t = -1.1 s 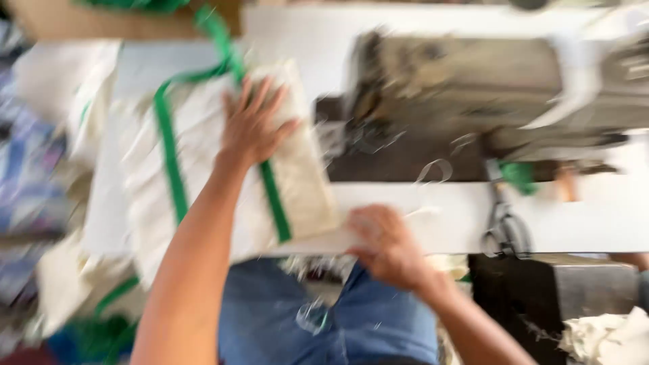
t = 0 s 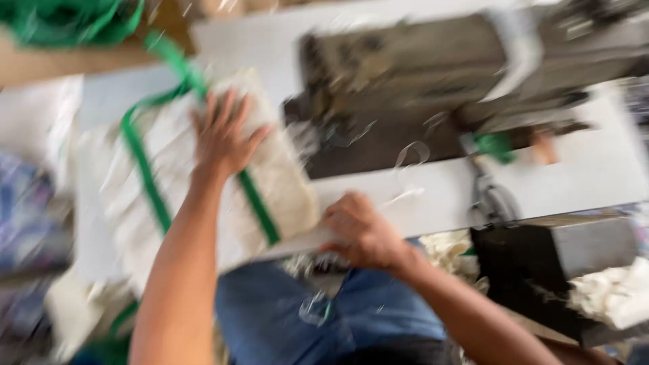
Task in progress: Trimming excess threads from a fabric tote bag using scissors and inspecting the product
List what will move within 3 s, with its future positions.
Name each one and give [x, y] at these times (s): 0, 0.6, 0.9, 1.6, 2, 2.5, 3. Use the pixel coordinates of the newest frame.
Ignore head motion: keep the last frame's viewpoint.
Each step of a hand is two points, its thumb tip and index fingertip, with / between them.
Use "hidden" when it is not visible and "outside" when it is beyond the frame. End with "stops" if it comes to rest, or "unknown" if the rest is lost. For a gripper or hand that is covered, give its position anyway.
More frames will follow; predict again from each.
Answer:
left hand: [269, 127]/[247, 97] [264, 127]/[243, 94] [262, 126]/[241, 92] [267, 119]/[246, 84] [271, 116]/[248, 81] [192, 118]/[166, 97] [118, 226]/[112, 233]
right hand: [321, 250]/[322, 226] [316, 248]/[317, 223] [311, 257]/[313, 224] [312, 256]/[313, 225] [312, 253]/[313, 223] [305, 224]/[298, 187] [316, 225]/[301, 195]

